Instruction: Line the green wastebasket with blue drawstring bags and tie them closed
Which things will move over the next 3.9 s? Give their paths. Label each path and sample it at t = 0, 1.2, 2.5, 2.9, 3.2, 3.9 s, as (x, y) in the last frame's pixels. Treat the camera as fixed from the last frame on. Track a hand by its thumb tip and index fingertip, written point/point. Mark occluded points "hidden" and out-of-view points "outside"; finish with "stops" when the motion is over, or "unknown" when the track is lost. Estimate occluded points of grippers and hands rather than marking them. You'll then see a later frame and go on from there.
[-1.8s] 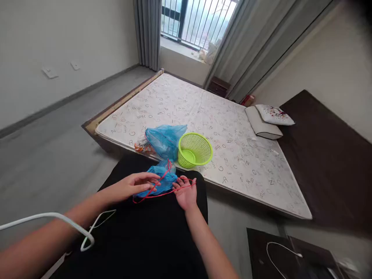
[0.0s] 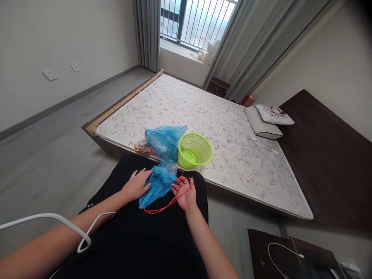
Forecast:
blue bag with long red drawstring: (159, 183) (160, 183) (156, 180) (157, 176) stops
left hand: (149, 184)/(154, 172) (149, 184)/(155, 181) (149, 174)/(150, 166) (142, 169)/(143, 164) (155, 182)/(160, 174) (137, 158)/(143, 164)
right hand: (190, 176)/(182, 178) (190, 177)/(183, 178) (189, 176)/(182, 178) (199, 179)/(192, 180) (187, 178)/(185, 178) (202, 174)/(202, 174)

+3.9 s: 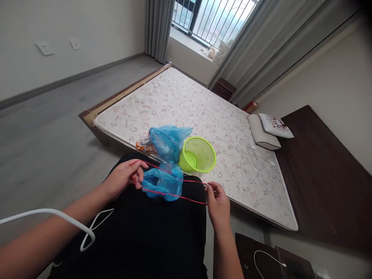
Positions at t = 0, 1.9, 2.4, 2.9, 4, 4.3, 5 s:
blue bag with long red drawstring: (163, 182) (171, 193) (117, 180) (107, 176) (110, 174) (88, 169) (121, 161)
white and orange plastic bag bundle: hidden hidden (168, 174) (169, 157) (165, 162) (143, 168) (156, 156)
left hand: (144, 163)/(148, 169) (147, 167)/(150, 170) (68, 165)/(71, 168) (65, 174)/(70, 170) (98, 161)/(96, 153) (133, 175)/(138, 166) (121, 165)/(121, 165)

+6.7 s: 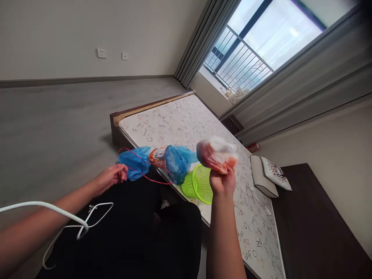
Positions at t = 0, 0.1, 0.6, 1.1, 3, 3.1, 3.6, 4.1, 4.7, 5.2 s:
blue bag with long red drawstring: (134, 163) (133, 162) (125, 166) (132, 176) (183, 146) (181, 145) (173, 130) (173, 140) stops
blue drawstring bag: (178, 162) (178, 162) (178, 162) (178, 162) (178, 162) (209, 158) (192, 141) (183, 142) stops
white and orange plastic bag bundle: (217, 155) (212, 147) (177, 139) (177, 139) hidden hidden hidden hidden hidden hidden
left hand: (127, 165)/(127, 171) (130, 176)/(129, 182) (130, 180)/(131, 185) (162, 215)/(157, 223) (191, 155)/(188, 150) (186, 167)/(188, 162) (186, 140)/(187, 130) (158, 159)/(158, 150) (156, 167)/(161, 161) (169, 181)/(169, 179)
right hand: (223, 159)/(226, 155) (219, 151)/(224, 148) (166, 167)/(167, 167) (147, 186)/(156, 164) (197, 208)/(193, 206) (197, 208)/(193, 206) (196, 206)/(193, 204) (193, 204)/(190, 202) (194, 214)/(190, 211) (184, 202)/(181, 204)

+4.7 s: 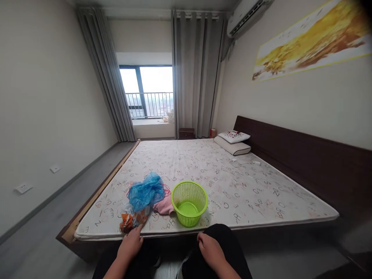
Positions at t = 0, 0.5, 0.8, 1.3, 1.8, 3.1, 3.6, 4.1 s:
left hand: (139, 238)/(143, 226) (162, 237)/(163, 234) (143, 237)/(147, 229) (171, 200)/(172, 197) (176, 196)/(175, 190) (179, 199)/(180, 193) stops
right hand: (203, 241)/(198, 243) (183, 243)/(183, 247) (163, 224)/(165, 229) (170, 246)/(173, 240) (169, 246)/(168, 241) unknown

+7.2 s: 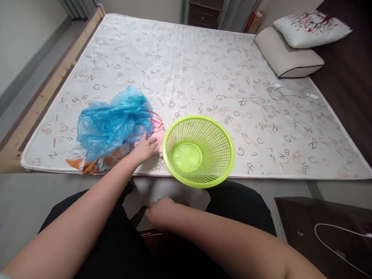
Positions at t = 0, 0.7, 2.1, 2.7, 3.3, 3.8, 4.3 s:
blue drawstring bag: (133, 112) hidden (160, 133) (179, 134) (171, 134) (173, 136) (185, 134)
right hand: (154, 226)/(149, 218) (141, 197)/(143, 195) (170, 130)/(164, 113) (194, 128)/(179, 113) (194, 122)/(198, 105) (198, 127)/(190, 121) (225, 117)/(216, 117)

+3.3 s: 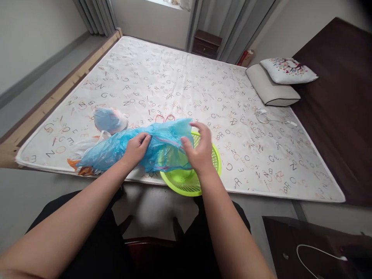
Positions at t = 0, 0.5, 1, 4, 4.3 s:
blue drawstring bag: (167, 145) (169, 147) (179, 146) (188, 175) (189, 162)
left hand: (150, 137)/(151, 139) (148, 145)/(150, 131) unknown
right hand: (186, 138)/(191, 125) (190, 142)/(184, 136) (212, 137)/(205, 135) (223, 164)/(217, 165) (227, 152)/(230, 152)

